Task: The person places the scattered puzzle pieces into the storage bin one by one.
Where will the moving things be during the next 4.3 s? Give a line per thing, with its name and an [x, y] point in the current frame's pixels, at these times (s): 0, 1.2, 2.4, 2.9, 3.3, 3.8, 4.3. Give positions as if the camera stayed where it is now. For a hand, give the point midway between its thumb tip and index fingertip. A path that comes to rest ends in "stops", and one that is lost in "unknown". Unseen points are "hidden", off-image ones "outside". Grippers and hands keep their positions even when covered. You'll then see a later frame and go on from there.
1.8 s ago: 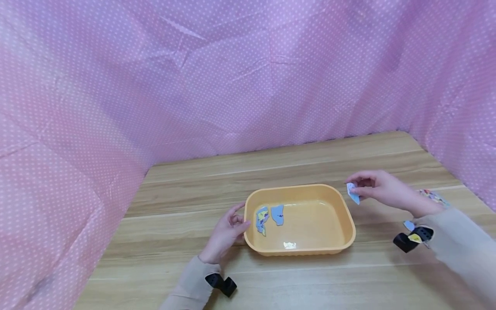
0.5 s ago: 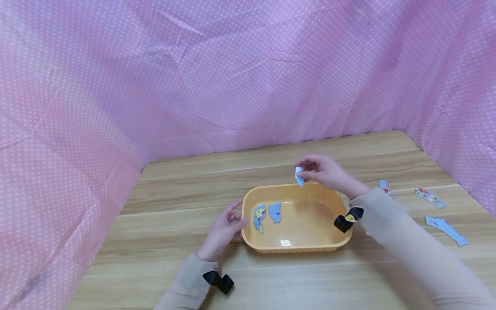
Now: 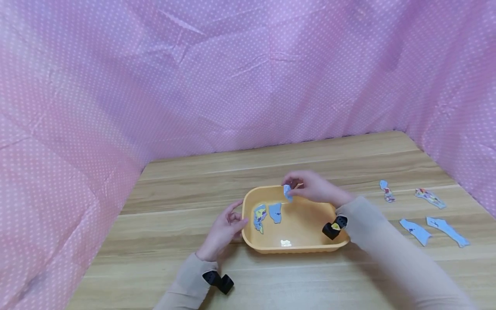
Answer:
small blue puzzle piece: [288, 193] [284, 200] [285, 206] stops
right hand: [284, 191] [280, 200] [282, 209] stops

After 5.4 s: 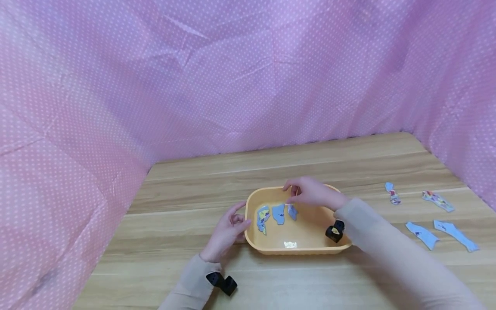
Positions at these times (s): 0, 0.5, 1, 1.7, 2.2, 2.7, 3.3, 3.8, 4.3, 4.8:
right hand: [285, 199] [298, 185] [323, 178] [359, 175] [379, 182] [390, 187] [391, 190] [391, 192] unknown

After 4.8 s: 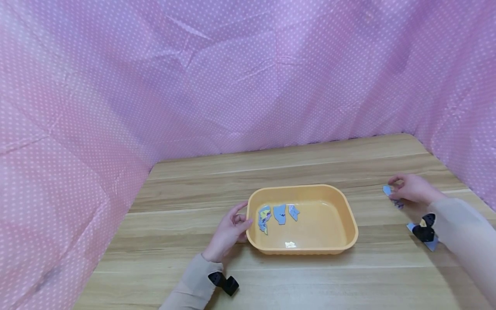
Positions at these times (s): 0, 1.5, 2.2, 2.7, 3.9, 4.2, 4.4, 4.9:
narrow blue puzzle piece with red pattern: [391, 195] [390, 194] [361, 183] [339, 179] [295, 187] [294, 196] [295, 200] [299, 207]
right hand: [393, 192] [385, 190] [358, 176] [336, 170] [291, 180] [288, 191] [289, 196] [293, 205]

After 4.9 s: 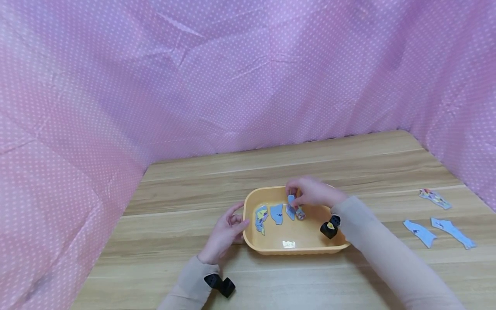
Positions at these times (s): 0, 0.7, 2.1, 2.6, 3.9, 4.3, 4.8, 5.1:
narrow blue puzzle piece with red pattern: [295, 207] [308, 215] stops
right hand: [289, 205] [301, 212] [300, 214] [301, 216] [316, 192] [338, 189] [376, 200] [395, 212]

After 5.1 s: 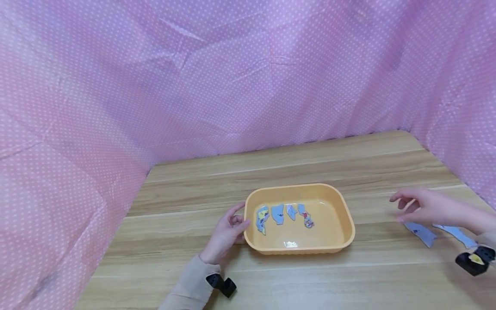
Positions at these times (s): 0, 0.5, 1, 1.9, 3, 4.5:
wide blue puzzle piece with dark mark: [421, 232] [421, 232] [418, 231] [418, 230] [379, 212] [279, 193]
right hand: [395, 212] [414, 224] [414, 229] [411, 229] [375, 205] [278, 187]

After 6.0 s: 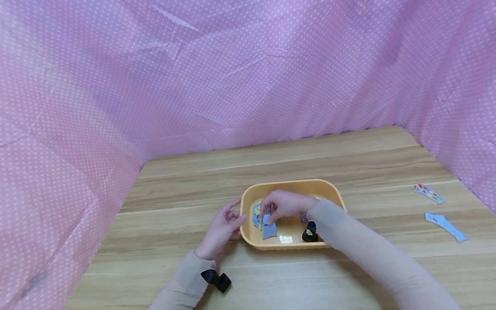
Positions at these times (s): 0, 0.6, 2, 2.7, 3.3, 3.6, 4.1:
right hand: [263, 224] [263, 228] [263, 226] [260, 204] [276, 186] [294, 191] [326, 193]

